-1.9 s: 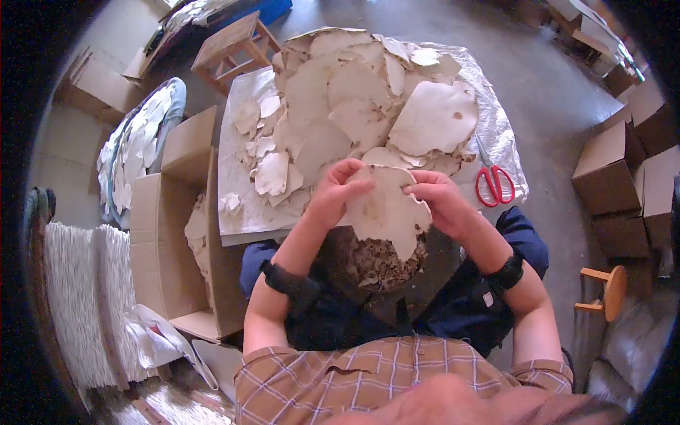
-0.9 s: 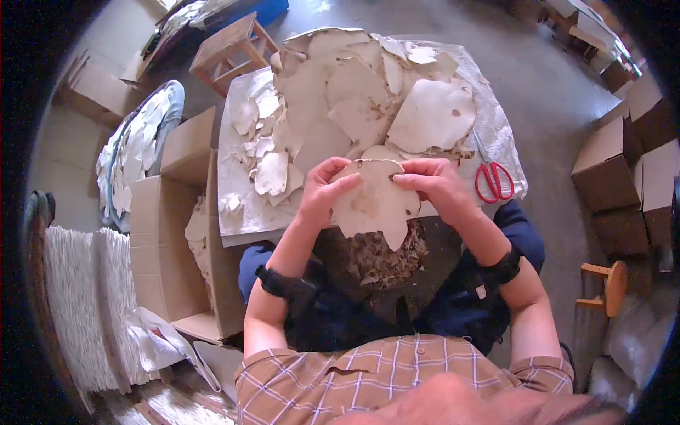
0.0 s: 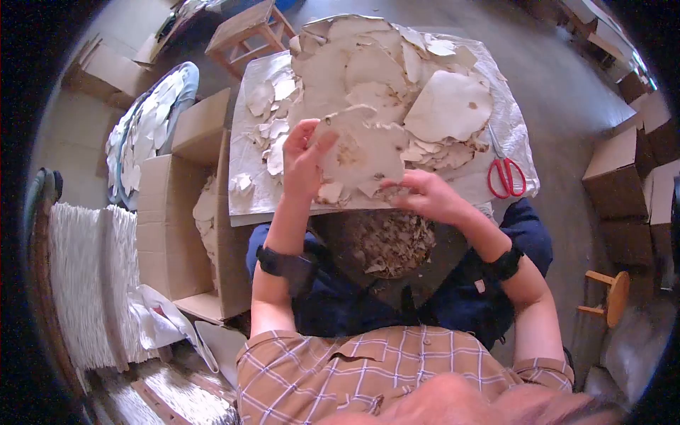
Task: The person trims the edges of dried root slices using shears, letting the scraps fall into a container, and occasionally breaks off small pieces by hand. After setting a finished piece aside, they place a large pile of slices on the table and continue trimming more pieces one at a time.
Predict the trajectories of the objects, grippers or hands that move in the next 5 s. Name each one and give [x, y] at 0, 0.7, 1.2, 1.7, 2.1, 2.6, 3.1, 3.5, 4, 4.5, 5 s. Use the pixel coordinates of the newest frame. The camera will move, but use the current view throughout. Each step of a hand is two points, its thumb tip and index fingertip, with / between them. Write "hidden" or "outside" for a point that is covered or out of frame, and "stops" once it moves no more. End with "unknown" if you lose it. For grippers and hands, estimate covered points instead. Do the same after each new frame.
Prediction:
jagged white root slice: [360, 154] [397, 152] [241, 133] hidden hidden hidden hidden hidden hidden hidden hidden
small pointed root slice: hidden hidden hidden [346, 156] [354, 154] [324, 138] [395, 162] [396, 172] [328, 152] [346, 136] [400, 173]
red-handled shears: [504, 169] [504, 169] [504, 169] [504, 169] [504, 169] [504, 169] [504, 169] [504, 169] [498, 166] [494, 167] [443, 159]
left hand: [330, 135]/[325, 127] [373, 158]/[355, 128] [234, 155]/[244, 154] [327, 150]/[328, 146] [347, 155]/[344, 145] [312, 142]/[310, 133] [380, 172]/[382, 148] [391, 162]/[394, 153] [326, 141]/[343, 142] [347, 138]/[345, 133] [394, 163]/[390, 151]
right hand: [399, 200]/[387, 186] [425, 153]/[416, 150] [425, 165]/[417, 162] [416, 196]/[410, 194] [426, 197]/[419, 195] [417, 194]/[411, 194] [419, 167]/[415, 161] [438, 174]/[432, 172] [500, 168]/[506, 160] [479, 157]/[479, 142] [424, 166]/[424, 147]

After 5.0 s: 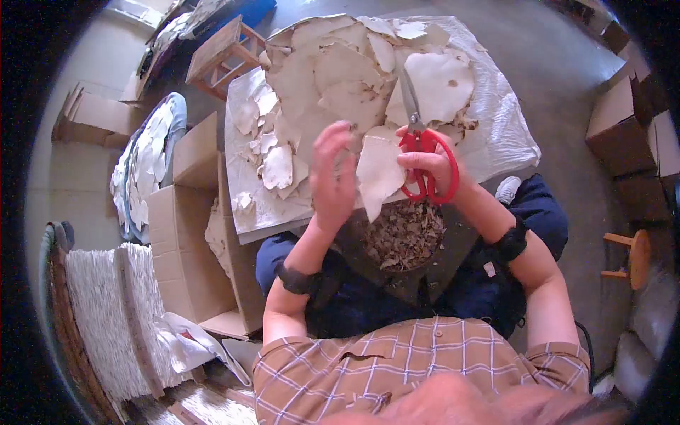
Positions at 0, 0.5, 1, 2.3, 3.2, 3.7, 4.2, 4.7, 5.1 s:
small pointed root slice: [380, 170] [342, 153] [349, 159] [347, 170] [331, 165] hidden hidden hidden hidden
red-handled shears: [422, 147] [405, 174] [401, 172] [401, 181] [421, 184] [492, 132] [488, 143] [496, 146] [496, 146]
oblong white root slice: [384, 139] [384, 139] [384, 139] [384, 139] [384, 139] [384, 139] [391, 137] [378, 132] [331, 118]
left hand: [371, 161]/[364, 150] [351, 154]/[349, 144] [363, 163]/[359, 146] [363, 176]/[363, 163] [341, 168]/[344, 156] [248, 162]/[249, 156] [374, 150]/[378, 141] [336, 144]/[337, 140] [293, 140]/[298, 137]
right hand: [404, 158]/[402, 137] [381, 177]/[397, 147] [387, 187]/[400, 150] [389, 193]/[402, 165] [400, 178]/[413, 160] [491, 130]/[498, 121] [494, 141]/[498, 135] [433, 151]/[433, 134] [413, 147]/[412, 134]

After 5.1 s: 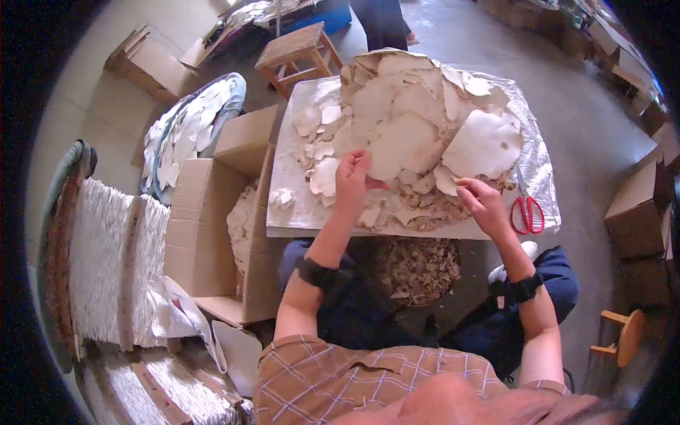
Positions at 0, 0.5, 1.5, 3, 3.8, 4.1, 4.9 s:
oblong white root slice: [402, 147] [440, 174] [443, 218] [429, 218] [424, 213] [428, 215] [430, 217]
left hand: [365, 155]/[368, 154] [411, 177]/[413, 172] [425, 205]/[430, 199] [431, 200]/[431, 191] [428, 195]/[423, 180] [429, 198]/[426, 184] [434, 207]/[431, 196]
right hand: [462, 192]/[463, 180] [460, 193]/[455, 198] [477, 217]/[486, 232] [460, 222]/[460, 220] [457, 214]/[457, 213] [461, 214]/[459, 220] [458, 210]/[458, 208]

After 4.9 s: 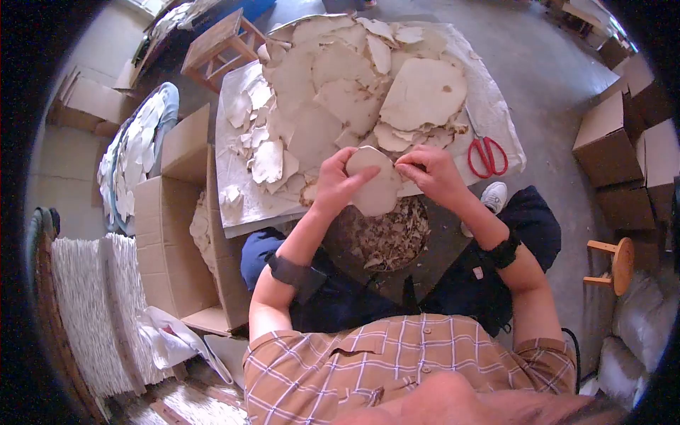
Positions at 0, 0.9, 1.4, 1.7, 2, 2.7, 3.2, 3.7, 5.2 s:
oblong white root slice: [374, 182] [376, 186] [379, 192] [383, 191] [383, 175] [374, 168] [188, 198] hidden hidden
large root slice with brown spot: [424, 93] [424, 93] [424, 93] [424, 93] [424, 93] [424, 93] [424, 93] [424, 93] [349, 133]
left hand: [375, 170]/[370, 158] [380, 174]/[374, 161] [384, 176]/[379, 163] [385, 177]/[382, 166] [381, 198]/[387, 196] [350, 173]/[360, 173] [194, 203]/[195, 199] [302, 146]/[304, 134] [325, 132]/[325, 124]
right hand: [403, 168]/[403, 165] [403, 171]/[401, 172] [406, 169]/[399, 176] [408, 163]/[403, 174] [405, 151]/[397, 173] [398, 158]/[389, 153] [399, 161]/[395, 158] [462, 108]/[464, 107] [480, 157]/[487, 142]

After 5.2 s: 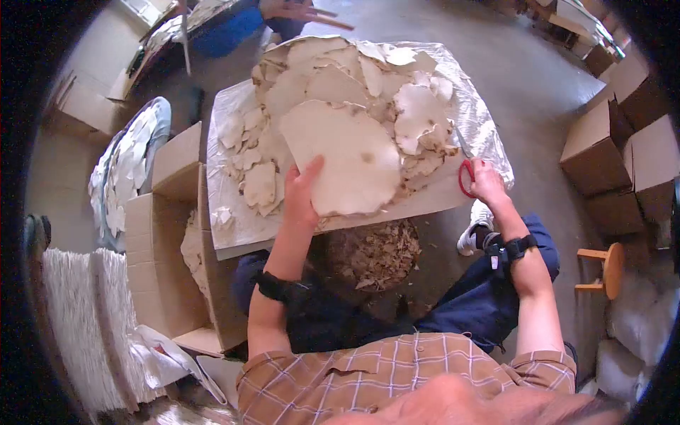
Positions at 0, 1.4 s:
red-handled shears: [467, 170] [429, 125]
large root slice with brown spot: [342, 157] [340, 175]
left hand: [319, 158]/[319, 149] [322, 173]/[320, 158]
right hand: [469, 177]/[476, 162] [388, 132]/[392, 125]

